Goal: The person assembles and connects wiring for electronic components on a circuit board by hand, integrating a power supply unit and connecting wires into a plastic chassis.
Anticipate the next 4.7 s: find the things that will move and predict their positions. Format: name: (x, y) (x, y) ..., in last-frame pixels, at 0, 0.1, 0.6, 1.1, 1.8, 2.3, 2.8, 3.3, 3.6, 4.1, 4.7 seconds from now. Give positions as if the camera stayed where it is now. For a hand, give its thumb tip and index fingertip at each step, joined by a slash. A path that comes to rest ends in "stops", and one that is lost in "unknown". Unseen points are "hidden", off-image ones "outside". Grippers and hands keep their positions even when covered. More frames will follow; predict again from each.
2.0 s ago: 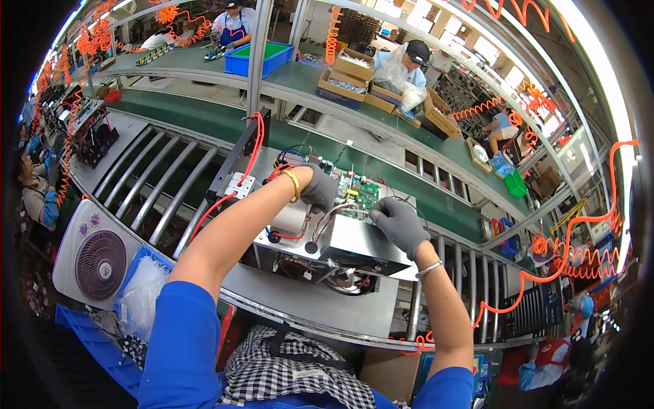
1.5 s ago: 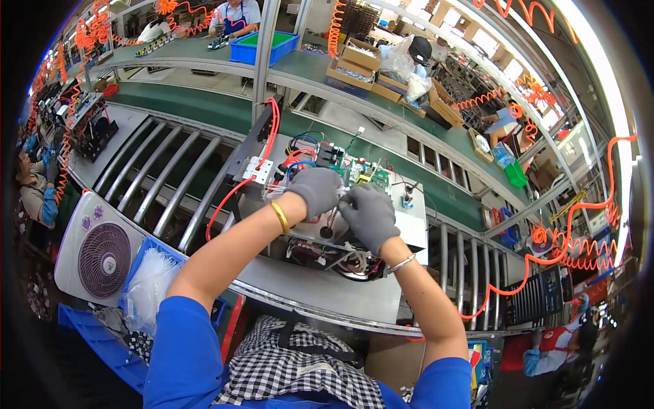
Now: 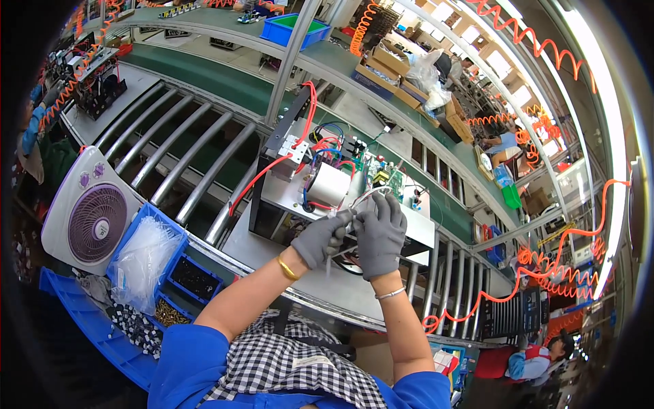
bunch of white cable ties: (331, 245) (329, 245) (341, 242) (341, 244) (343, 242) (341, 242) (331, 219) (354, 180) (355, 176) (362, 155) (393, 153)
white cable tie: (353, 208) (349, 208) hidden hidden (360, 178) (359, 179) (340, 190) stops
red and white wire bundle: (368, 193) (366, 192) (367, 186) (363, 188) hidden hidden (360, 192) (360, 192) (361, 194) (355, 198) (355, 198)
left hand: (347, 213)/(352, 221) (350, 216)/(352, 226) (349, 208)/(359, 208) (344, 201)/(344, 205) (347, 201)/(340, 210) (358, 211)/(365, 204) (345, 211)/(348, 213) (367, 194)/(357, 187) (367, 191)/(356, 190) (370, 162)/(365, 162) (402, 162)/(393, 160)
right hand: (358, 221)/(363, 218) (359, 221)/(363, 217) (353, 218)/(355, 212) (359, 224)/(361, 203) (355, 203)/(357, 199) (336, 213)/(337, 210) (403, 174)/(396, 171) (382, 183)/(368, 180) (380, 196)/(372, 188) (382, 187)/(380, 183) (402, 175)/(397, 169)

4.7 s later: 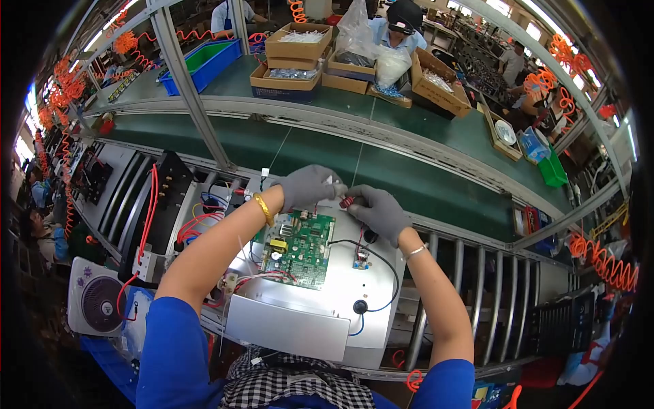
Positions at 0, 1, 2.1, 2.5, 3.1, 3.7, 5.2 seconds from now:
bunch of white cable ties: (332, 182) hidden hidden (336, 183) (343, 182) (341, 188) (336, 196)
white cable tie: hidden (333, 195) (379, 194) (396, 193) (392, 180) (370, 185) hidden
thin red and black wire bundle: (347, 201) (337, 196) (352, 214) (358, 198) (358, 191) (349, 196) (337, 217)
left hand: (344, 193)/(339, 189) (346, 215)/(344, 202) (350, 226)/(342, 208) (352, 206)/(351, 198) (356, 199)/(355, 186) (347, 205)/(345, 189) (339, 205)/(329, 193)
right hand: (352, 210)/(350, 199) (337, 196)/(337, 192) (416, 180)/(408, 185) (437, 181)/(429, 183) (433, 168)/(432, 171) (388, 181)/(394, 180) (341, 246)/(349, 238)

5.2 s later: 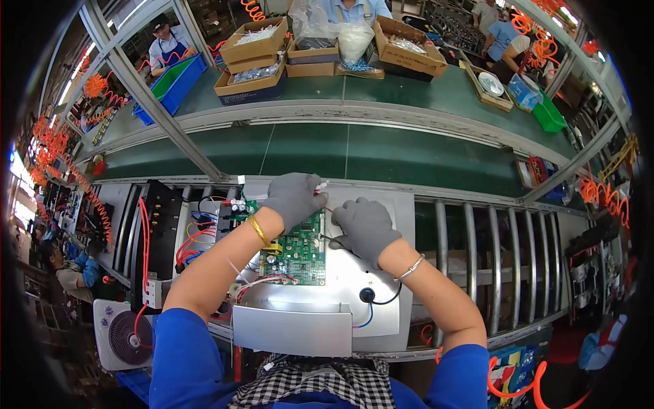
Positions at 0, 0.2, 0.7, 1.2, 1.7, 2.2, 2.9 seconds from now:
white cable tie: hidden hidden (336, 211) (343, 193) (338, 200) (341, 199) (335, 217)
left hand: (326, 195)/(314, 185) (324, 197)/(314, 186) (330, 198)/(324, 189) (328, 198)/(325, 193) (330, 198)/(327, 193) (331, 198)/(326, 194) (334, 204)/(335, 199)
right hand: (337, 237)/(343, 226) (332, 230)/(341, 221) (347, 210)/(350, 208) (345, 194)/(344, 192) (335, 214)/(333, 198) (336, 213)/(333, 197) (345, 216)/(344, 213)

